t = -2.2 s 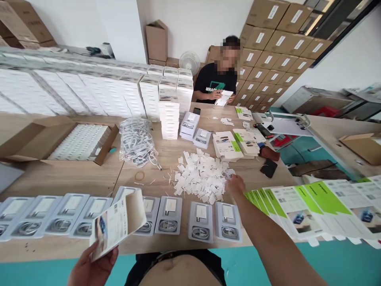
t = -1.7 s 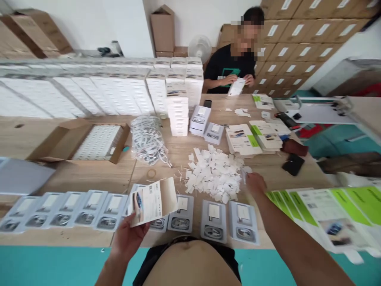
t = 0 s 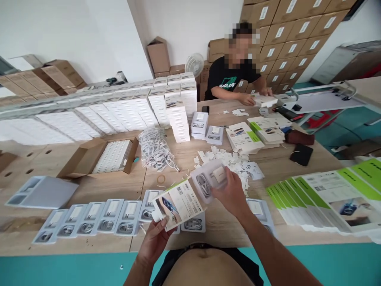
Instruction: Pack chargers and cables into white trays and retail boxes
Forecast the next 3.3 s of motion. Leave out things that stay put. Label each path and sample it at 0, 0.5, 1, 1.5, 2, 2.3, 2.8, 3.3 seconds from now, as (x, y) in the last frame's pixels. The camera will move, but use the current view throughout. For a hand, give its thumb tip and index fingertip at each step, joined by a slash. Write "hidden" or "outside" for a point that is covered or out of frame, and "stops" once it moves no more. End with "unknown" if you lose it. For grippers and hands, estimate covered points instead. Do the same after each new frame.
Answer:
white and green retail box: (177, 204) (183, 190) (200, 213) (184, 211) (181, 224) (178, 227) (183, 216) (239, 178)
left hand: (167, 219)/(164, 203) (177, 211)/(171, 196) (189, 195)/(184, 181) (184, 184)/(187, 175) (186, 198)/(191, 188) (187, 196)/(192, 182) (182, 182)/(183, 176) (216, 180)/(206, 165)
right hand: (213, 186)/(226, 165) (200, 192)/(208, 173) (210, 190)/(208, 184) (206, 184)/(204, 175) (204, 192)/(202, 191) (199, 196)/(197, 198) (209, 192)/(200, 185) (237, 203)/(252, 168)

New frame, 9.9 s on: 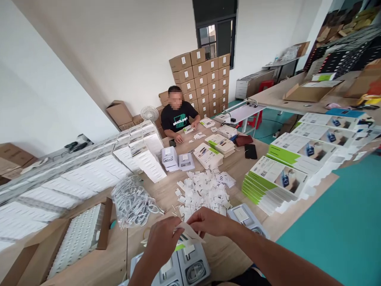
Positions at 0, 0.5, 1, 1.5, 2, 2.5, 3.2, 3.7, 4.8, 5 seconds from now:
white and green retail box: (179, 242) (169, 244) (159, 237) (160, 244) (158, 272) (159, 265) (159, 266) (165, 259) (170, 225) (162, 223)
small white hang tab: hidden hidden hidden (179, 203) (172, 217) (176, 218) (171, 214) (168, 212) hidden hidden
left hand: (180, 227)/(179, 233) (165, 228)/(165, 232) (150, 228)/(150, 237) (174, 199)/(175, 211) (172, 220)/(180, 234) (170, 216)/(175, 232) (161, 216)/(166, 229) (161, 206)/(169, 213) (153, 206)/(157, 206) (145, 203)/(153, 200)
right hand: (193, 227)/(187, 232) (196, 210)/(198, 212) (200, 170)/(202, 171) (181, 199)/(182, 201) (173, 216)/(169, 221) (184, 211)/(181, 214) (192, 211)/(192, 214) (174, 204)/(175, 205) (174, 197)/(163, 202) (174, 194)/(161, 199)

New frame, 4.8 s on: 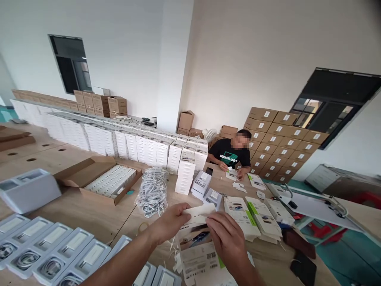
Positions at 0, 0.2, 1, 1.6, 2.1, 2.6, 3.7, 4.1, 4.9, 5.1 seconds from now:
white and green retail box: (198, 248) (199, 240) (196, 241) (197, 237) (201, 238) (200, 237) (181, 245) (192, 245) (190, 258) (188, 256)
left hand: (194, 215)/(193, 219) (197, 210)/(200, 213) (197, 209)/(200, 213) (202, 225)/(201, 219) (202, 225)/(206, 219) (200, 218)/(206, 219) (179, 240)/(196, 237) (190, 226)/(193, 225) (191, 229)/(194, 224) (192, 229)/(196, 224)
right hand: (213, 227)/(205, 222) (220, 226)/(209, 219) (220, 230)/(207, 223) (215, 222)/(213, 205) (216, 224)/(214, 211) (213, 218)/(213, 213) (194, 231)/(201, 232) (204, 232)/(195, 228) (219, 233)/(213, 228) (214, 233)/(211, 230)

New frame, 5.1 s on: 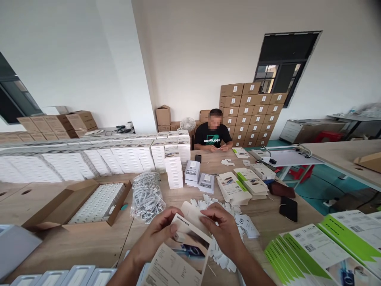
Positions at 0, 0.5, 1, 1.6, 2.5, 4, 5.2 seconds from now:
white and green retail box: (182, 250) (177, 255) (178, 255) (178, 257) (187, 267) hidden (167, 255)
white tray with charger and cable: (256, 275) (256, 275) (256, 275) (256, 275) (256, 275) (256, 275) outside
left hand: (179, 224)/(183, 218) (178, 227)/(183, 222) (180, 228)/(185, 220) (179, 224)/(184, 214) (182, 251)/(191, 236) unknown
right hand: (203, 217)/(201, 216) (201, 220)/(199, 222) (201, 219)/(198, 217) (201, 226)/(195, 231) (200, 236)/(201, 236) (244, 212)/(242, 210) outside/(249, 263)

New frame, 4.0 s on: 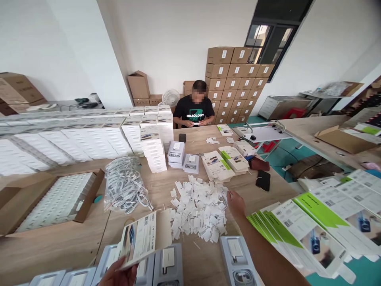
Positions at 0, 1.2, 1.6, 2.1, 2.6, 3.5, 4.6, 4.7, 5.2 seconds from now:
white and green retail box: hidden (148, 253) (159, 248) (158, 245) (175, 246) (157, 278) (157, 280) (155, 278) (184, 234)
white tray with charger and cable: (239, 262) (238, 264) (200, 228) (183, 227) hidden hidden hidden hidden hidden
small white hang tab: hidden hidden hidden (131, 262) outside hidden hidden hidden hidden
right hand: (228, 192)/(225, 190) (245, 269)/(229, 235) (205, 234)/(214, 205) (186, 236)/(189, 215) (195, 228)/(199, 199) (182, 231)/(175, 222) (179, 245)/(167, 236) (182, 244)/(168, 231) (211, 226)/(200, 209)

